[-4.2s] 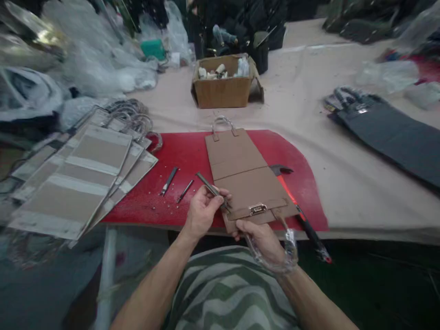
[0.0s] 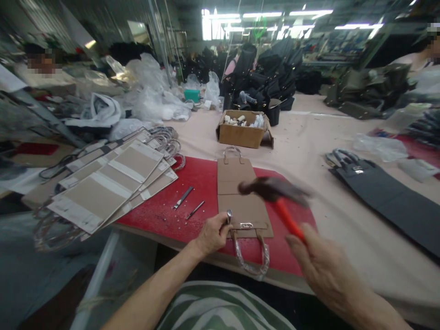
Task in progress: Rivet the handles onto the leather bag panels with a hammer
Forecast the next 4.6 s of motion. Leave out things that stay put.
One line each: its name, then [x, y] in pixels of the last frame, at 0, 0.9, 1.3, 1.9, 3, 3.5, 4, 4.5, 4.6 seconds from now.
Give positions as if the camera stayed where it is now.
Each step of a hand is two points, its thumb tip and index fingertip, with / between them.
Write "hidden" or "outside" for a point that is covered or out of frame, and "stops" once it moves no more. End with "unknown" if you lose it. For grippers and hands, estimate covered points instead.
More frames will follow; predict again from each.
claw hammer with orange and black handle: [296, 231] [306, 239] [307, 245] stops
two-pronged metal punch: [229, 217] [230, 220] [224, 218] [240, 204] [247, 198] [249, 199] [249, 200] [252, 206] [252, 209]
left hand: [229, 226]/[233, 219] [230, 226]/[233, 220] [227, 224]/[230, 219] [248, 213]/[248, 211] [253, 210]/[252, 210] [254, 212]/[254, 211] [252, 213]/[253, 212] [252, 217]/[255, 215] [252, 219]/[255, 217]
right hand: [292, 234]/[299, 246] [304, 240]/[307, 243] [266, 227]/[267, 228] [263, 229]/[258, 230] [260, 227]/[255, 227] [259, 227]/[256, 229] [258, 234]/[254, 239] [255, 234]/[255, 238] [255, 236]/[254, 238]

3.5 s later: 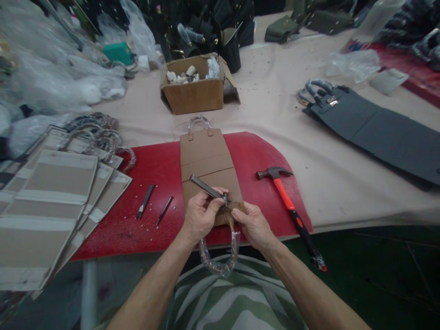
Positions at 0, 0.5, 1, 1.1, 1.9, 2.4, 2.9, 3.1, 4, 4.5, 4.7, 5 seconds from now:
claw hammer with orange and black handle: [288, 204] [288, 204] [288, 204] [288, 204] [289, 206] [350, 221] [310, 219] [291, 201] [284, 198] stops
two-pronged metal punch: [208, 189] [207, 188] [215, 190] [218, 192] [232, 203] [235, 200] [235, 201] [235, 203] [128, 191] [126, 202] stops
left hand: [222, 197]/[224, 194] [221, 198]/[223, 195] [224, 201]/[227, 196] [225, 202]/[228, 198] [233, 212]/[237, 208] [233, 212]/[236, 210] [233, 212]/[236, 212] [233, 212]/[237, 210] [132, 195]/[129, 202] [194, 218]/[194, 217] [203, 218]/[203, 218] [194, 221]/[202, 218]
right hand: [233, 212]/[231, 212] [232, 220]/[231, 225] [230, 220]/[233, 222] [231, 221]/[232, 222] [290, 214]/[292, 212] [320, 228]/[321, 237] [299, 231]/[309, 243] [291, 205]/[296, 219] [237, 217]/[235, 203] [228, 213]/[225, 211] [226, 212]/[225, 214] [224, 213]/[223, 213]

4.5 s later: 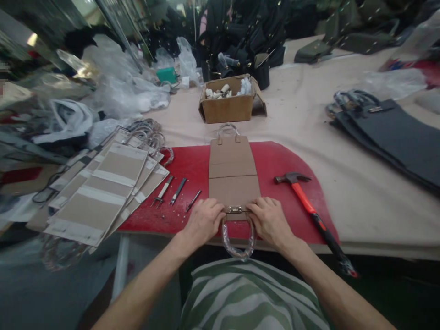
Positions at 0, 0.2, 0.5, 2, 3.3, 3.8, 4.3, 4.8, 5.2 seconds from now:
flat dark metal chisel punch: [178, 191] [178, 191] [178, 191] [178, 191] [202, 187] [226, 199] [227, 201] [230, 203] [235, 204]
left hand: [220, 211]/[221, 210] [228, 213]/[228, 213] [220, 214]/[227, 212] [226, 222]/[235, 221] [207, 190]/[204, 189] [230, 204]/[229, 199] [230, 207]/[230, 201] [233, 209]/[234, 203] [238, 210]/[240, 204]
right hand: [252, 212]/[248, 210] [250, 211]/[249, 213] [248, 211]/[247, 212] [249, 224]/[247, 210] [252, 221]/[250, 207] [252, 220]/[249, 207] [258, 218]/[257, 206] [258, 219]/[256, 207] [270, 214]/[270, 203]

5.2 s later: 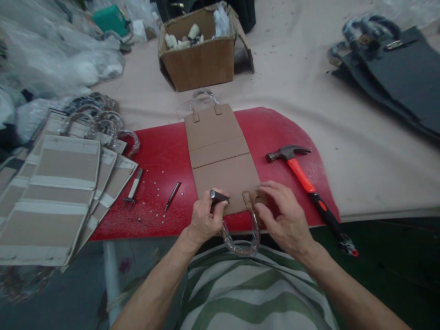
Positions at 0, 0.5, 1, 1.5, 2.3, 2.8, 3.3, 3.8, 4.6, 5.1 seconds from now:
claw hammer with orange and black handle: [307, 186] [306, 187] [302, 194] [297, 211] [304, 211] [269, 190] stops
right hand: [263, 202]/[262, 189] [305, 196]/[309, 195] [290, 191]/[294, 192] [292, 215]/[306, 229] [294, 221]/[307, 235] [262, 191]/[266, 197] [261, 189]/[264, 195] stops

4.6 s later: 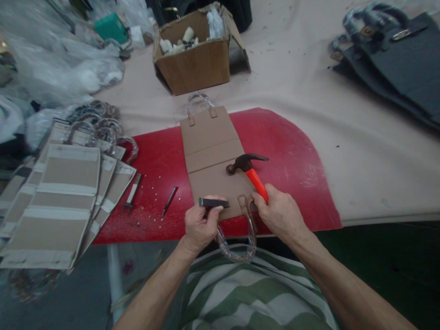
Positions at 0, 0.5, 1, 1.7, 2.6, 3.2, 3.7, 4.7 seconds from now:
claw hammer with orange and black handle: [263, 193] [262, 192] [265, 192] [371, 233] [253, 194] [255, 191] stops
flat dark metal chisel punch: [214, 203] [217, 201] [224, 202] [228, 203] [222, 202] [147, 182] [144, 189] [144, 189]
thin round metal punch: [169, 201] [169, 201] [169, 201] [169, 201] [169, 201] [169, 201] [176, 196] [213, 200]
left hand: [220, 207]/[222, 201] [222, 204]/[226, 200] [226, 208]/[230, 203] [226, 210]/[231, 206] [225, 206]/[227, 203] [161, 191]/[160, 193] [178, 190]/[175, 190] [214, 197]/[210, 192]
right hand: [257, 193]/[262, 198] [257, 193]/[262, 197] [257, 192]/[262, 201] [330, 260]/[325, 259] [247, 193]/[254, 198] [245, 192]/[254, 197] stops

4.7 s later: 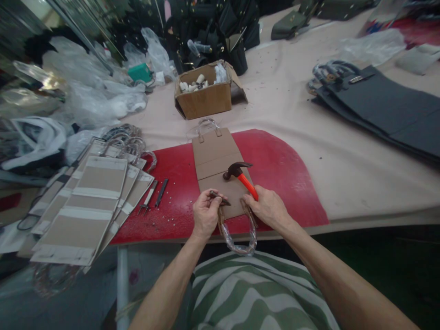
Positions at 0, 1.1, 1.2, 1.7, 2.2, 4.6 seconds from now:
claw hammer with orange and black handle: [254, 192] [285, 188] [289, 198] [271, 221] [284, 182] hidden
thin round metal punch: [220, 198] [229, 202] [229, 202] [229, 202] [229, 202] [175, 188]
bag panel with beige, white-taped backing: [84, 206] [84, 206] [84, 206] [84, 206] [84, 206] [94, 198]
left hand: [221, 195]/[218, 193] [230, 206]/[234, 204] [229, 205]/[234, 203] [228, 205]/[234, 202] [231, 206]/[234, 203] [53, 275]/[57, 281]
right hand: [247, 195]/[253, 198] [275, 193]/[281, 206] [277, 202]/[284, 213] [273, 219]/[281, 230] [282, 184]/[285, 196] unknown

